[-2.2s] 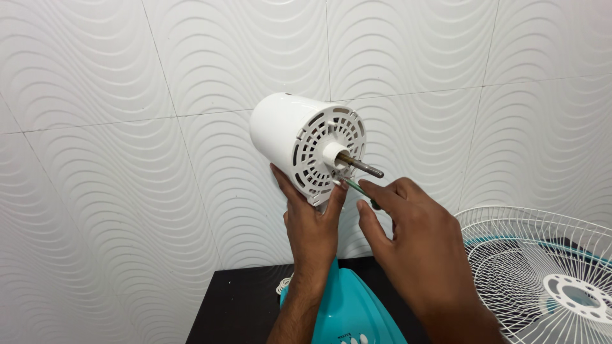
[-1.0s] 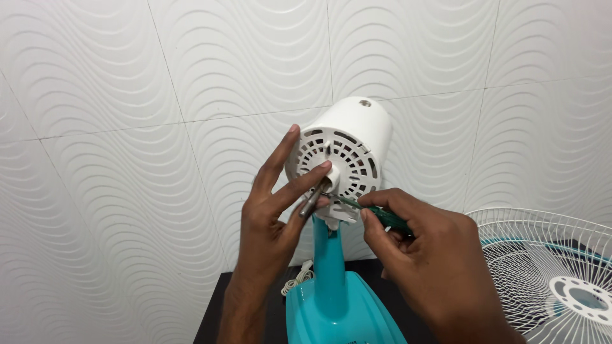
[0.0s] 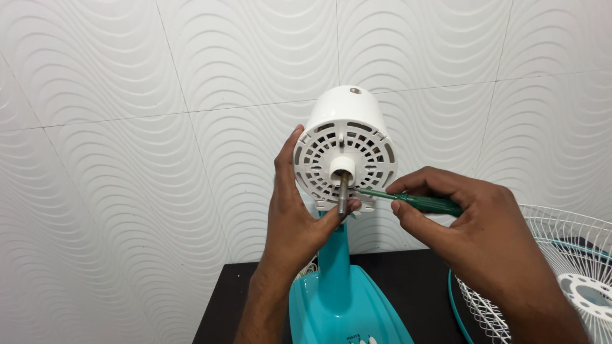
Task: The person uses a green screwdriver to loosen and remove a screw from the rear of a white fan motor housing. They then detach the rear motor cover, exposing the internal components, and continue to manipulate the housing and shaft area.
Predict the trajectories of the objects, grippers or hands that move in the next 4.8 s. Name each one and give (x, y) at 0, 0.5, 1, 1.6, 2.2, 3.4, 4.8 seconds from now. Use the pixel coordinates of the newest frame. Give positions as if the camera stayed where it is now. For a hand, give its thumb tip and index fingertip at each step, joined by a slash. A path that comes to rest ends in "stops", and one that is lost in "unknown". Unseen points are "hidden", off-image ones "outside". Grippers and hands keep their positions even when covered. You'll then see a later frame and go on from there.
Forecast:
white fan motor housing: (345, 145) (338, 145) stops
left hand: (370, 210)/(302, 129) (369, 194)/(304, 134) (370, 191)/(311, 128) (368, 192)/(311, 129) (382, 208)/(315, 134) (371, 185)/(399, 199) (371, 188)/(394, 206)
right hand: (395, 207)/(394, 198) (404, 204)/(398, 194) (406, 211)/(404, 197) (406, 219)/(402, 196) (402, 211)/(387, 181) (426, 203)/(424, 218) (425, 222)/(429, 223)

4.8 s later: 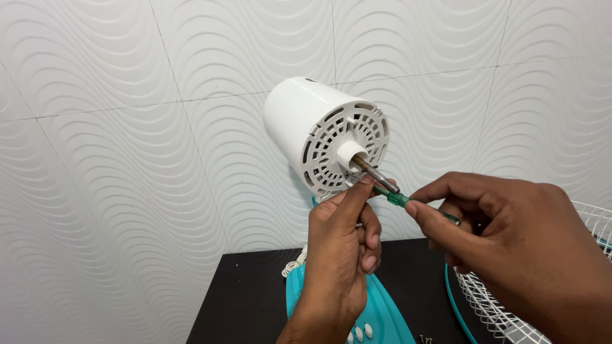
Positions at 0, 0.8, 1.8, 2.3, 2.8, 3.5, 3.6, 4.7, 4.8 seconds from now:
right hand: (419, 213)/(424, 214) (416, 210)/(418, 223) (437, 196)/(426, 202) (422, 227)/(415, 207) (427, 211)/(432, 215) (419, 228)/(422, 215) (421, 229)/(424, 215) (429, 234)/(432, 219) (426, 236)/(426, 221)

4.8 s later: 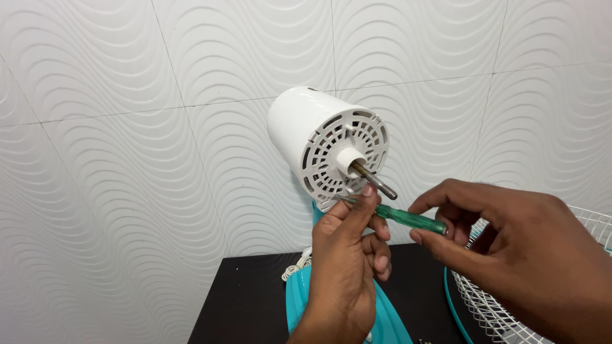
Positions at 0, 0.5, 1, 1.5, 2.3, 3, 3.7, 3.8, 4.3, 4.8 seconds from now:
left hand: (367, 185)/(376, 209) (369, 186)/(394, 187) (366, 184)/(391, 188) (362, 182)/(387, 187) (365, 186)/(380, 204) (370, 190)/(384, 203) (370, 190)/(379, 205) (371, 189)/(381, 206) (372, 193)/(383, 205) (370, 192)/(377, 207)
right hand: (423, 238)/(423, 224) (439, 222)/(445, 220) (434, 224)/(438, 220) (428, 236)/(434, 228) (425, 230)/(428, 224) (413, 230)/(423, 222) (412, 236)/(411, 213) (411, 238)/(413, 216) (424, 226)/(433, 240) (413, 243)/(424, 233)

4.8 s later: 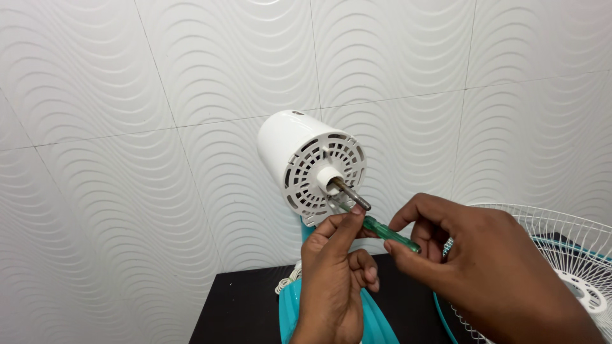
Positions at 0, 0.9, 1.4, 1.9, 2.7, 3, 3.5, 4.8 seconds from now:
green screwdriver: (379, 228) (432, 219) (419, 199) (378, 204) (397, 194) (410, 191) (395, 201) (376, 194)
left hand: (356, 208)/(363, 222) (375, 240)/(332, 164) (346, 204)/(349, 147) (345, 203)/(352, 152) (342, 204)/(287, 166) (332, 205)/(282, 163) (324, 204)/(262, 159) (328, 194)/(310, 198)
right hand: (397, 256)/(409, 246) (449, 210)/(452, 213) (426, 183)/(430, 187) (375, 183)/(379, 196) (410, 178)/(413, 181) (420, 169)/(425, 174) (371, 207)/(370, 206) (344, 185)/(348, 176)

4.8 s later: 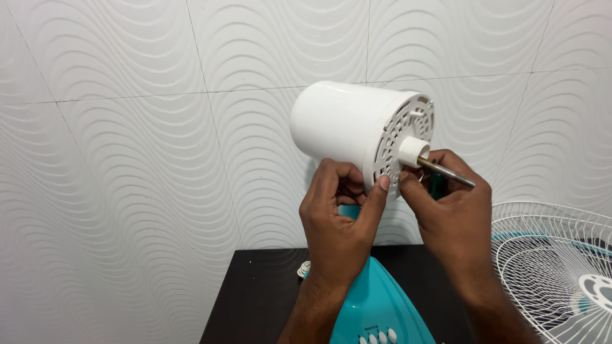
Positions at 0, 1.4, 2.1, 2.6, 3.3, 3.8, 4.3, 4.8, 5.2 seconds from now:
green screwdriver: (436, 185) (444, 193) (431, 205) (433, 202) (441, 203) (438, 206) stops
left hand: (386, 180)/(364, 182) (384, 191)/(282, 139) (386, 200)/(314, 129) (386, 196)/(318, 132) (387, 195)/(322, 135) (387, 195)/(316, 136) (382, 192)/(315, 138) stops
right hand: (400, 172)/(403, 163) (399, 190)/(406, 180) (393, 186)/(414, 173) (395, 185)/(406, 177) (396, 184)/(406, 180) (394, 187)/(404, 180) (396, 186)/(403, 177) (395, 183)/(405, 176) (394, 187)/(402, 181)

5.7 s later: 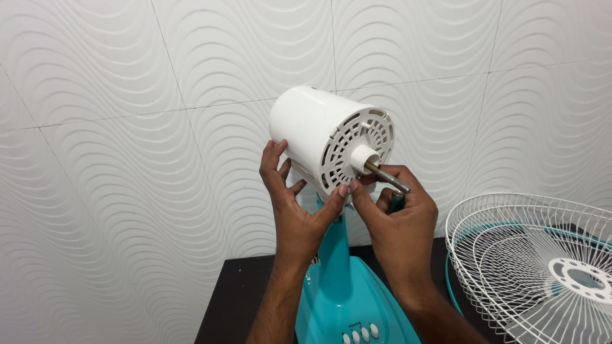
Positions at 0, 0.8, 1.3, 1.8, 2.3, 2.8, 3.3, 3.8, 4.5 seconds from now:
green screwdriver: (396, 203) (397, 203) (398, 206) (413, 213) (477, 266) outside (457, 339) (462, 338) (457, 309)
white fan motor housing: (332, 139) (333, 137) (336, 137) (336, 138) (329, 142) (330, 146) stops
small metal screw: hidden (360, 174) (362, 175) (380, 180) (429, 238) (433, 304) outside stops
left hand: (347, 190)/(280, 143) (349, 188)/(281, 141) (350, 188)/(284, 142) (347, 188)/(283, 141) (346, 192)/(275, 142) (348, 198)/(278, 135) (352, 202)/(281, 144) stops
right hand: (354, 185)/(362, 177) (357, 181)/(367, 171) (360, 180)/(382, 171) (376, 186)/(394, 175) (427, 248)/(444, 230) outside outside/(443, 341) (441, 340)/(445, 337) (426, 306)/(431, 300)

